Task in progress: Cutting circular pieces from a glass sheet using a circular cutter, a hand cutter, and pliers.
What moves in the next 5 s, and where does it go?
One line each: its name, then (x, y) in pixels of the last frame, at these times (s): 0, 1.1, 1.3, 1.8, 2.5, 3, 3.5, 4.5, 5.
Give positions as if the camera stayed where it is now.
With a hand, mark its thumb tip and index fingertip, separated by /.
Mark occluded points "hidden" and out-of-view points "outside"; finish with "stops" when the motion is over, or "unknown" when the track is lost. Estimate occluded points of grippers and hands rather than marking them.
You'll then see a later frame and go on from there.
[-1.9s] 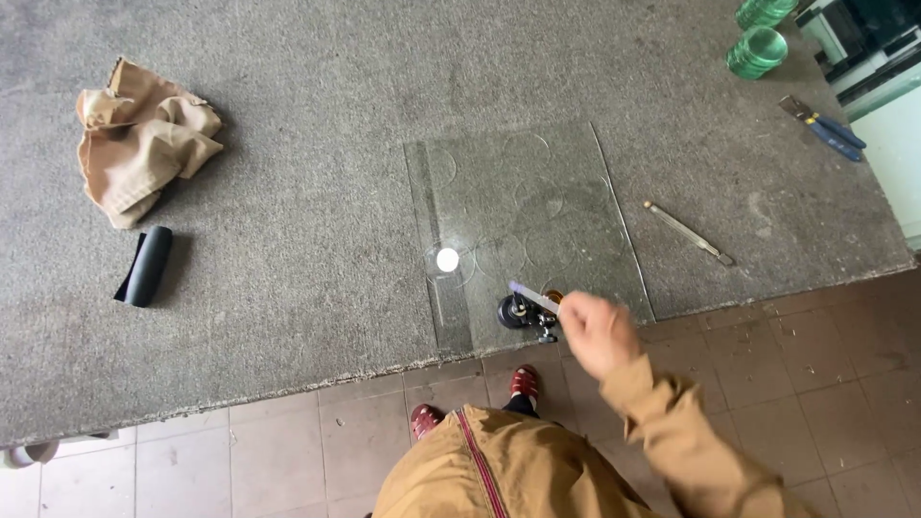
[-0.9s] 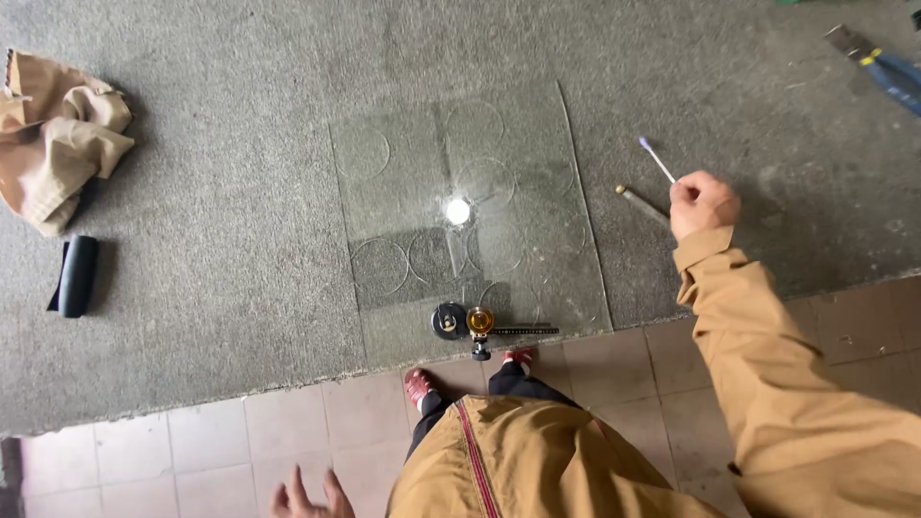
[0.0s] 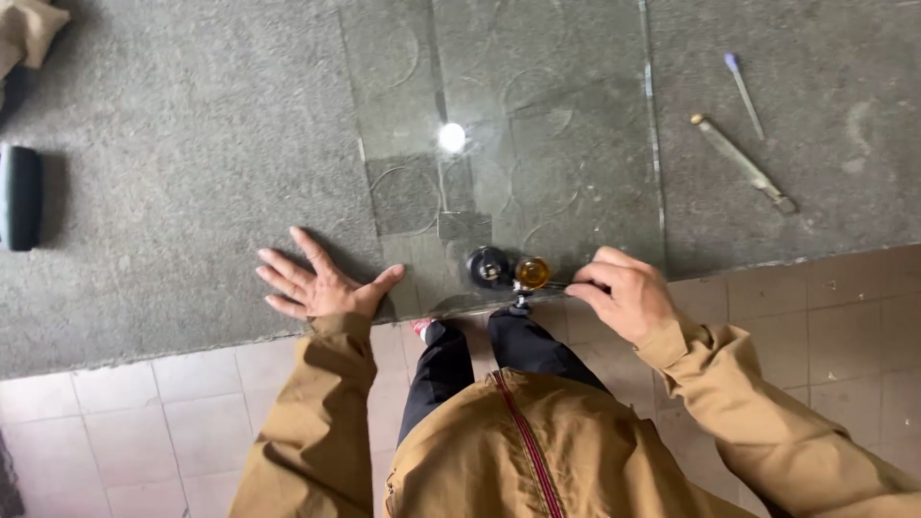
black circular glass cutter with amber cap: (522, 273) (464, 294) (454, 316) (479, 249) (525, 262) (523, 274) (518, 276) (516, 276) (535, 381)
pen-style hand glass cutter with brass end: (743, 163) (743, 163) (743, 163) (743, 163) (743, 163) (743, 163) (743, 163) (743, 163) (689, 178)
left hand: (403, 272)/(293, 229) (331, 365)/(268, 348) (332, 399)/(273, 387) (329, 416)/(262, 420) (379, 342)/(311, 319) (479, 306)/(458, 250) (489, 296)/(477, 244) (508, 306)/(489, 262) (542, 407)/(532, 384)
right hand: (568, 287)/(576, 283) (468, 317)/(480, 307) (453, 330)/(437, 292) (431, 249)/(435, 178) (530, 261)/(596, 235) (534, 283)/(591, 267) (543, 282)/(585, 256) (628, 202)/(646, 198) (713, 204)/(719, 195)

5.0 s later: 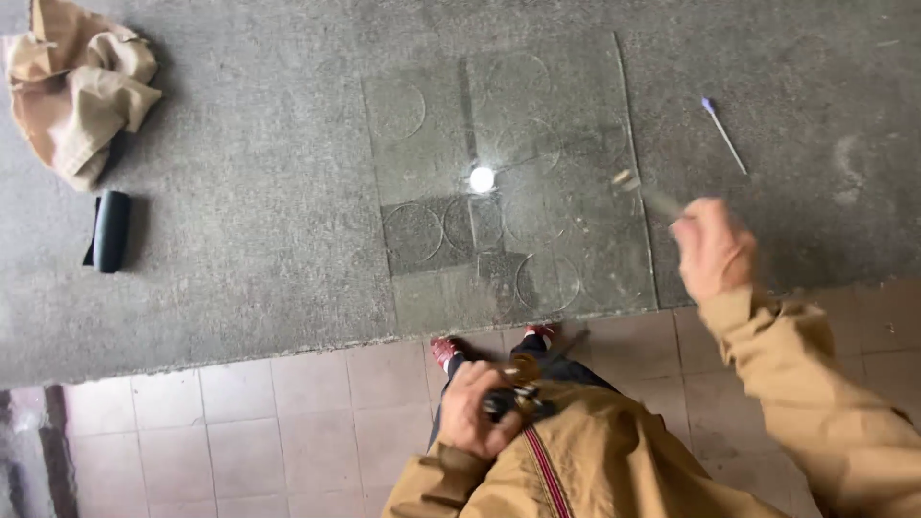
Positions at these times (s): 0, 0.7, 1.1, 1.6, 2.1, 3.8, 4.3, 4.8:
black circular glass cutter with amber cap: (518, 391) (367, 382) (381, 346) (448, 339) (438, 298) (437, 311) (439, 318) (441, 325)
pen-style hand glass cutter with brass end: (662, 203) (514, 299) (695, 199) stops
left hand: (516, 411)/(510, 391) (383, 400)/(376, 395) (397, 367)/(390, 363) (437, 364)/(434, 338) (422, 321)/(398, 276) unknown
right hand: (684, 225)/(690, 218) (531, 311)/(540, 304) (702, 233)/(707, 219) (495, 304)/(502, 321) (496, 286)/(493, 290) (511, 315)/(501, 307) unknown

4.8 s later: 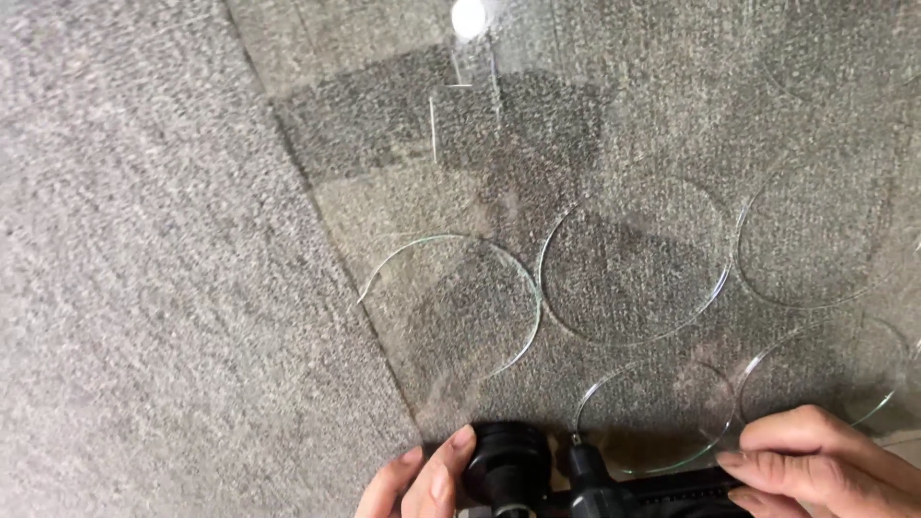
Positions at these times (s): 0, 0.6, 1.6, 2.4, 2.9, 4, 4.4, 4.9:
black circular glass cutter with amber cap: (561, 482) (586, 512) outside outside outside (581, 477) (512, 481) outside
right hand: (730, 498)/(719, 453) (737, 486)/(727, 461) outside/(751, 502) outside (483, 496)/(531, 498) (651, 508)/(688, 494) outside/(546, 500) outside

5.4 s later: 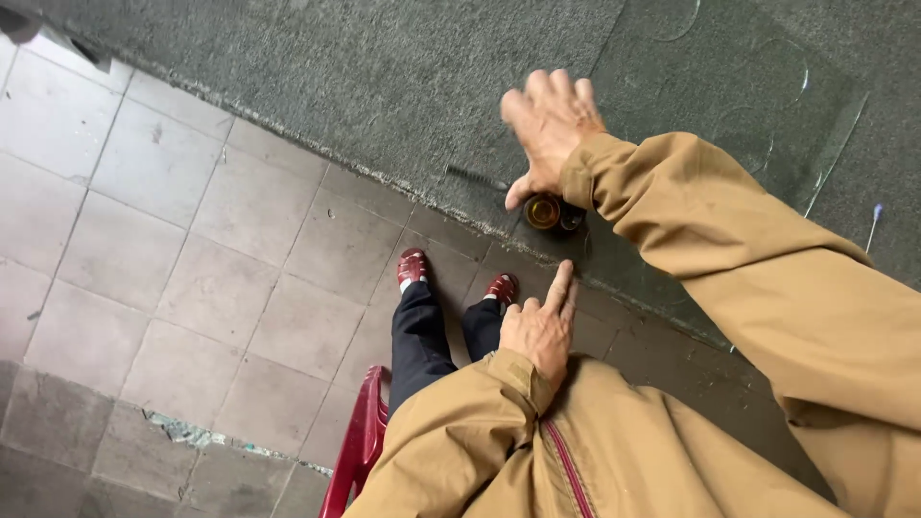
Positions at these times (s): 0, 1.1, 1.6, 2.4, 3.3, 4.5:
black circular glass cutter with amber cap: (541, 210) (600, 225) (589, 238) (566, 232) (547, 163) (449, 53)
pen-style hand glass cutter with brass end: (821, 288) (821, 288) (821, 288) (821, 288) (819, 278) (579, 245)
left hand: (555, 319)/(574, 278) (524, 298)/(523, 280) (532, 248)/(540, 199) (556, 235)/(567, 207) (542, 199)/(540, 185) (329, 292)/(277, 268)
right hand: (505, 210)/(521, 123) (619, 212)/(689, 203) (612, 244)/(671, 250) (552, 216)/(575, 204) (791, 302)/(823, 309) (586, 290)/(590, 281)

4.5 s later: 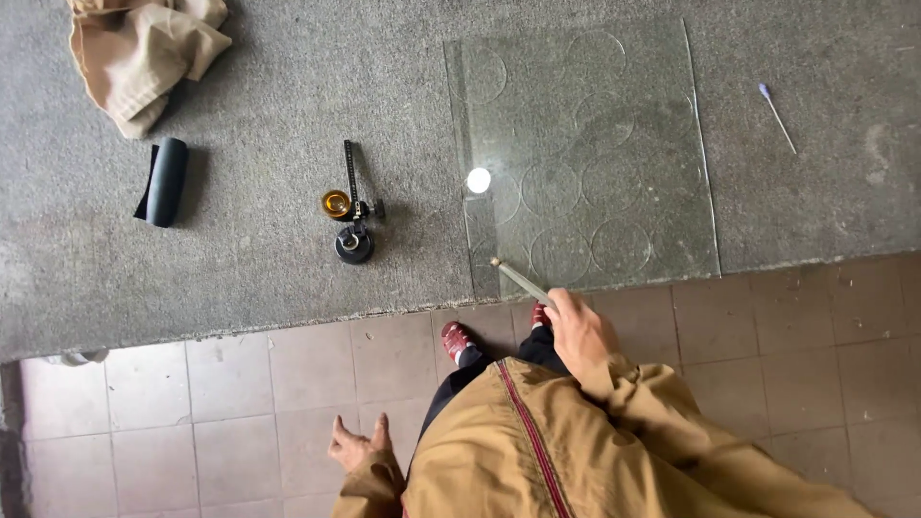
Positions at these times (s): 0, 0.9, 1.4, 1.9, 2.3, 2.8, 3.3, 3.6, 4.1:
pen-style hand glass cutter with brass end: (528, 285) (776, 351) (851, 332) (848, 260) (735, 188) (562, 185) (527, 208) (523, 220) (520, 217)
left hand: (383, 420)/(338, 422) (501, 398)/(498, 391) (586, 375)/(574, 371) (589, 285)/(580, 294) (577, 277)/(578, 295) (581, 289)/(583, 300) (602, 285)/(612, 284) stops
right hand: (553, 316)/(552, 307) (774, 381)/(775, 395) (844, 354)/(834, 365) (827, 271)/(811, 280) (699, 218)/(686, 211) (539, 220)/(536, 218) (510, 239)/(509, 234) (507, 246)/(508, 240) (502, 237)/(504, 232)

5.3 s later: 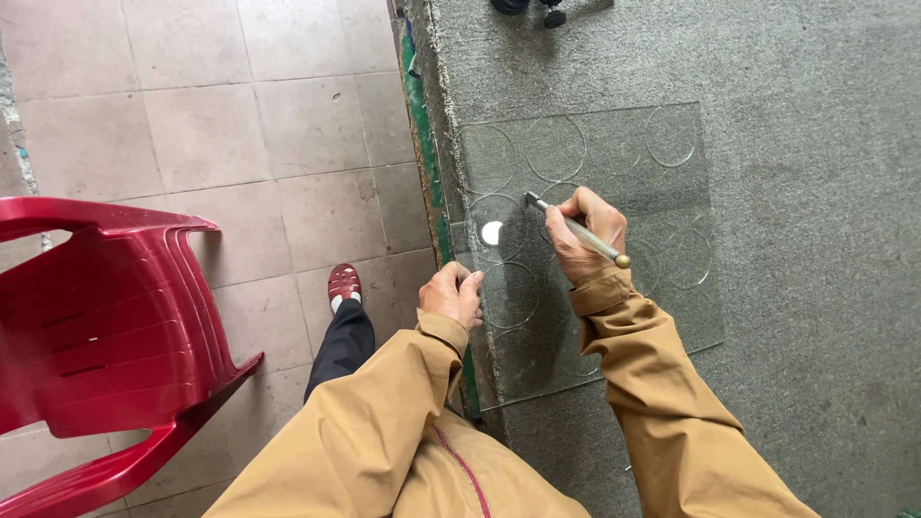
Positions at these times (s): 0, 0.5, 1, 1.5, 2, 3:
pen-style hand glass cutter with brass end: (578, 230) (582, 258) (585, 291) (586, 319) (590, 339) (594, 385)
right hand: (554, 209)/(562, 216) (557, 236)/(565, 243) (559, 267)/(568, 275) (561, 292)/(569, 303) (566, 313)/(574, 323) (571, 356)/(578, 370)

